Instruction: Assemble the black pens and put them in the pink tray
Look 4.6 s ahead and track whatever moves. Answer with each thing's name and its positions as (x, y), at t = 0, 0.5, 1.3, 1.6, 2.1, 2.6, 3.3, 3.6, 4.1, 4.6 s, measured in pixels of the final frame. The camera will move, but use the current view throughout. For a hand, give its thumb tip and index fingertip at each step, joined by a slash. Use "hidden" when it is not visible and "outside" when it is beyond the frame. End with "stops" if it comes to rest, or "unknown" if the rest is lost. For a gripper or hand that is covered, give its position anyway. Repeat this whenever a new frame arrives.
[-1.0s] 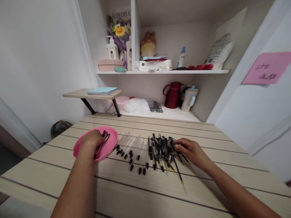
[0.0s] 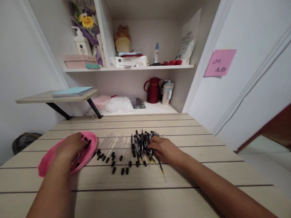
left hand: (85, 141)/(82, 140) (125, 144)/(127, 143) (128, 150)/(128, 149) (127, 149)/(124, 150) (114, 141)/(112, 143) (103, 141)/(106, 138) (103, 144)/(106, 143) stops
right hand: (157, 150)/(149, 151) (155, 151)/(151, 152) (158, 147)/(155, 148) (159, 143)/(158, 144) (170, 134)/(169, 136) (167, 137)/(167, 138) (171, 133)/(170, 135) (169, 137)/(162, 131) (166, 138)/(161, 134) (166, 138)/(162, 136)

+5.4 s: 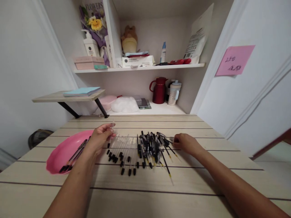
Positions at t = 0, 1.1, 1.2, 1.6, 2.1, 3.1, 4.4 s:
clear pen barrel with black end: (110, 136) (139, 147) (141, 150) (147, 152) (147, 153) (150, 151) (150, 150)
black ink refill: (170, 141) (169, 128) (168, 127) (170, 127) (171, 128) (156, 130) hidden
left hand: (114, 130)/(114, 125) (140, 143)/(144, 138) (144, 147)/(147, 141) (151, 155)/(153, 149) (152, 156)/(153, 150) (152, 156)/(151, 150) (151, 149)/(157, 147)
right hand: (175, 144)/(176, 145) (170, 138)/(170, 138) (166, 138)/(167, 137) (167, 134)/(165, 134) (166, 135)/(164, 134) (173, 129)/(168, 129) (171, 138)/(170, 139)

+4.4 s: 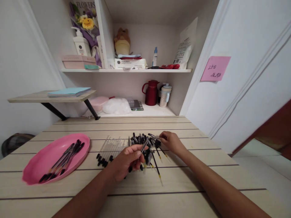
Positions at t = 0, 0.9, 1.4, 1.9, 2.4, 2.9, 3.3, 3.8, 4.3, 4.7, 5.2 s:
clear pen barrel with black end: (140, 153) (141, 154) (141, 154) (142, 153) (135, 148) (133, 148) (134, 149) (134, 150) (136, 150) (140, 153) (141, 152)
small black pen tip: hidden hidden hidden hidden hidden hidden hidden hidden (163, 134) (157, 133) (155, 136)
left hand: (142, 151)/(147, 148) (143, 154)/(148, 151) (143, 153)/(148, 151) (143, 154)/(148, 151) (136, 148)/(141, 142) (135, 147)/(139, 141) (136, 147)/(140, 142) (137, 148)/(141, 143) (137, 149)/(142, 145) (141, 153)/(145, 150) (141, 154)/(145, 150)
right hand: (161, 139)/(160, 140) (154, 138)/(152, 136) (151, 141)/(149, 139) (156, 135)/(155, 134) (165, 148)/(164, 149) (162, 141)/(161, 142) (160, 141)/(161, 143) (163, 142)/(163, 144) (164, 137)/(162, 135) (158, 134)/(157, 131) (156, 137)/(157, 134)

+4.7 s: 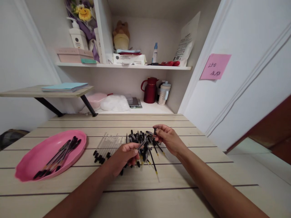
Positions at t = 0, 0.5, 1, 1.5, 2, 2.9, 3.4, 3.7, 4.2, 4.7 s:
small black pen tip: (155, 130) (153, 133) (149, 136) (143, 142) hidden hidden hidden hidden hidden hidden
clear and black pen cap: hidden hidden hidden hidden (158, 137) (152, 136) (148, 138) (147, 139) stops
right hand: (156, 131)/(155, 128) (154, 135)/(155, 132) (149, 139)/(149, 135) (144, 145)/(143, 143) (156, 137)/(158, 139) (153, 137)/(151, 137) (151, 136)/(151, 135) (149, 139)/(148, 135) (147, 140)/(146, 140) (147, 141)/(148, 141)

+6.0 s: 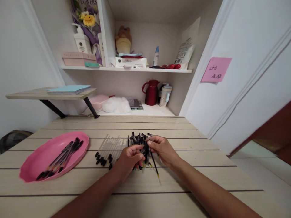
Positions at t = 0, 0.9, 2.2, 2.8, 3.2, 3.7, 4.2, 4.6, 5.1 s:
clear pen barrel with black end: (140, 153) (139, 151) (136, 150) (137, 150) (136, 149) (137, 146) (134, 136) (136, 132) (101, 125)
clear and black pen cap: (147, 142) (155, 134) hidden hidden hidden hidden hidden hidden hidden
clear and black pen cap: hidden hidden hidden (152, 134) (153, 130) (146, 127) (139, 125) (141, 123) (112, 120)
left hand: (145, 156)/(145, 148) (145, 155)/(144, 146) (139, 149)/(141, 147) (138, 148)/(141, 147) (139, 149)/(141, 148) (138, 148)/(140, 147) (137, 136)/(138, 136) (139, 132)/(140, 135) (110, 129)/(107, 126)
right hand: (148, 143)/(147, 142) (156, 133)/(155, 134) (160, 140)/(160, 141) (154, 137)/(152, 135) (154, 134)/(152, 129) (147, 130)/(147, 122) (139, 124)/(138, 121) (141, 123)/(140, 120) (146, 119)/(143, 117)

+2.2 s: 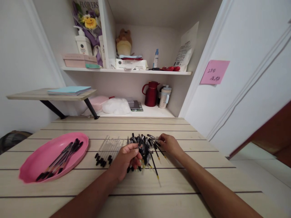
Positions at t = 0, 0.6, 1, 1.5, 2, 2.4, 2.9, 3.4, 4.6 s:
clear pen barrel with black end: (136, 151) (137, 151) (135, 150) (137, 148) (134, 137) (136, 134) (102, 126) (66, 154) hidden
clear and black pen cap: hidden (151, 135) (152, 131) (146, 129) (139, 126) (140, 124) (112, 121) (76, 145) hidden
left hand: (139, 150)/(141, 148) (138, 149)/(140, 149) (139, 150)/(141, 149) (138, 149)/(140, 148) (137, 137)/(138, 137) (139, 133)/(139, 136) (110, 130)/(108, 127) (64, 149)/(67, 149) (101, 146)/(104, 141)
right hand: (160, 141)/(160, 143) (154, 138)/(152, 136) (154, 135)/(152, 130) (147, 132)/(147, 123) (139, 125)/(138, 122) (141, 124)/(140, 122) (146, 120)/(143, 118) (151, 123)/(151, 125) (162, 144)/(163, 146)

